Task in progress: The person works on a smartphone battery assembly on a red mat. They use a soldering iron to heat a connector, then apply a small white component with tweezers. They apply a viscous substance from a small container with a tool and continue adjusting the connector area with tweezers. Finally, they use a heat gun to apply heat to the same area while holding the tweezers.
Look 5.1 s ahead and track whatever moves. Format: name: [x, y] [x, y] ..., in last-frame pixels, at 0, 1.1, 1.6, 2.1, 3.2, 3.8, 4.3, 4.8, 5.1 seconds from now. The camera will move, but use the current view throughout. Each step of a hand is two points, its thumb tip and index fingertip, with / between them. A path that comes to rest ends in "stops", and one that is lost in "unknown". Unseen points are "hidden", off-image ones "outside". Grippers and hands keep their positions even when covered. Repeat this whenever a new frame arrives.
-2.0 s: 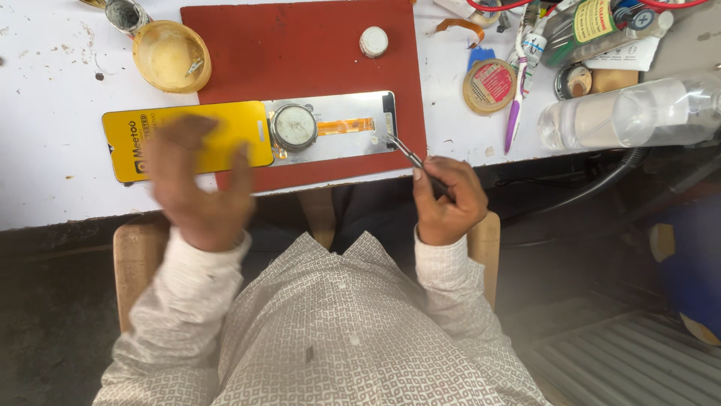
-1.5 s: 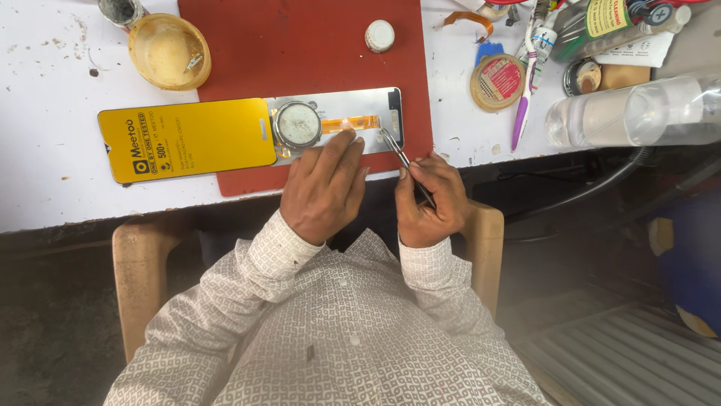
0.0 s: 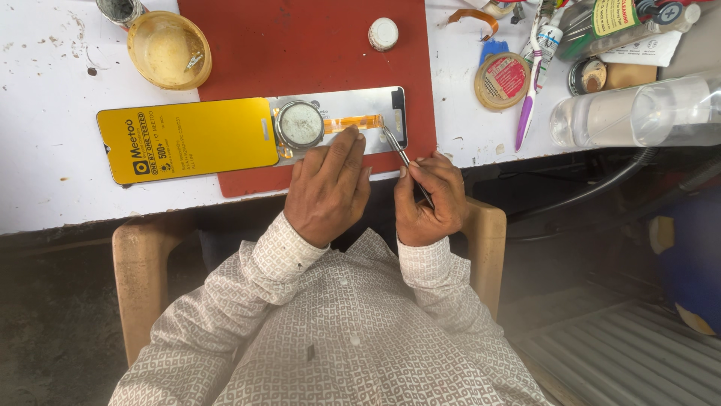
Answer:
metal tweezers: [408, 165] [408, 165] [436, 152] [442, 141] [422, 81] [422, 81] [445, 146] [384, 174] [386, 173]
left hand: [363, 168]/[357, 138] [362, 169]/[357, 139] [362, 169]/[358, 138] [361, 168]/[358, 137] [360, 164]/[359, 133] [360, 164]/[360, 133] [357, 164]/[356, 134] [349, 174]/[347, 140] [349, 175]/[347, 142]
right hand: [405, 167]/[410, 167] [405, 168]/[409, 167] [429, 155]/[439, 146] [436, 144]/[447, 134] [432, 84]/[429, 71] [432, 84]/[427, 71] [446, 158]/[456, 151] [382, 180]/[390, 185] [383, 178]/[392, 185]

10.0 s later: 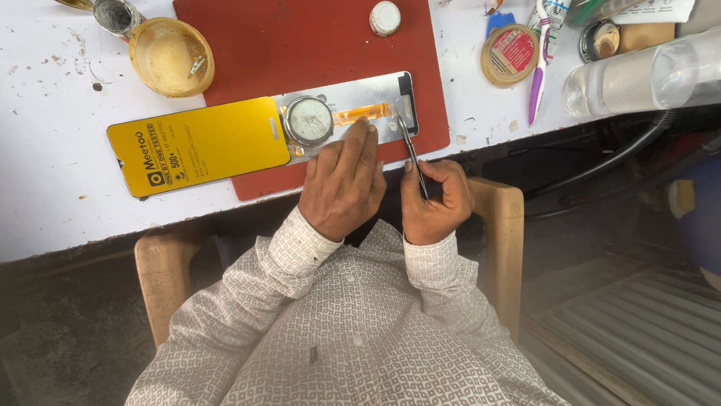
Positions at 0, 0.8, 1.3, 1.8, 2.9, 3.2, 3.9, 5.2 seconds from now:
metal tweezers: [412, 156] [411, 155] [407, 155] [404, 156] [425, 163] [484, 129] [498, 106] [459, 107]
right hand: [410, 162]/[420, 167] [409, 163]/[419, 169] [404, 162]/[413, 169] [401, 163]/[412, 169] [421, 172]/[434, 170] [480, 145]/[495, 133] [496, 116]/[495, 99] [439, 111]/[444, 97]

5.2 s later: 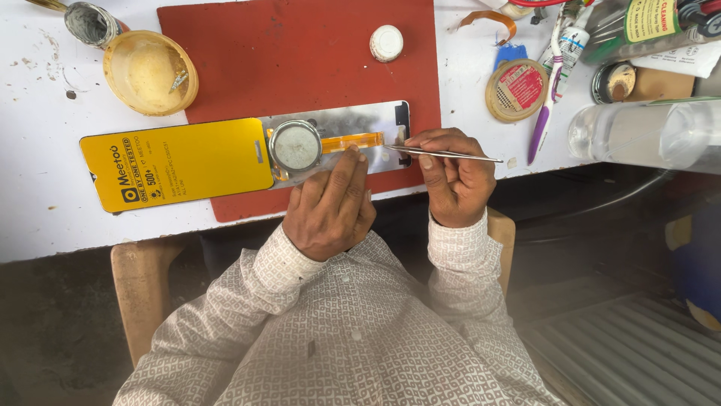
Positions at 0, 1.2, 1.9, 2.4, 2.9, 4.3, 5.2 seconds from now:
left hand: [357, 188]/[357, 155] [363, 186]/[374, 152] [365, 184]/[375, 148] [364, 185]/[376, 149] [363, 187]/[379, 151] stops

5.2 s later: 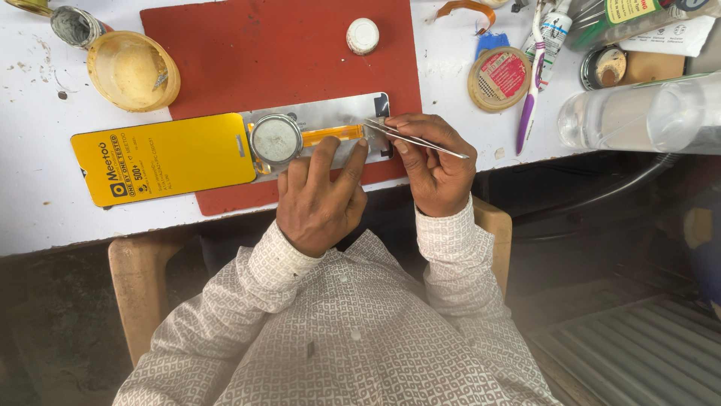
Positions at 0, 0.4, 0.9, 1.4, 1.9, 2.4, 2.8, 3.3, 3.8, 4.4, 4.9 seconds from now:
left hand: [346, 179]/[360, 143] [347, 178]/[354, 146] [344, 176]/[350, 144] [343, 177]/[353, 139] [340, 177]/[352, 139] [339, 177]/[351, 139] [339, 176]/[349, 137] stops

